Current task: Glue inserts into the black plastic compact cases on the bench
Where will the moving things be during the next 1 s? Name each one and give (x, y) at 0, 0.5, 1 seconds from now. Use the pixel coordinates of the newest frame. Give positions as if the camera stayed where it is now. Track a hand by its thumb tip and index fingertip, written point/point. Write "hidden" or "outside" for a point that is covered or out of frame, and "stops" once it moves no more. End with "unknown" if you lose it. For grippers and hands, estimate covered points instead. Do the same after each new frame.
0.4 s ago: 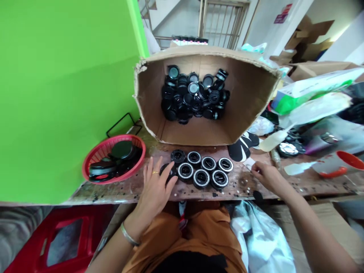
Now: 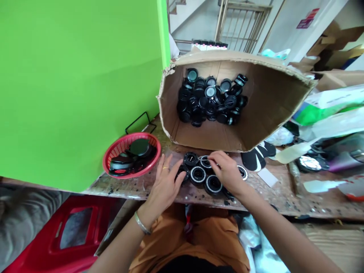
thin silver-white ring insert: (205, 161) (190, 158) (191, 158)
left hand: (182, 173)/(182, 161) (183, 169)/(185, 157) (188, 168)/(187, 158)
right hand: (212, 159)/(206, 161) (194, 164)/(191, 164) (197, 164)/(196, 165)

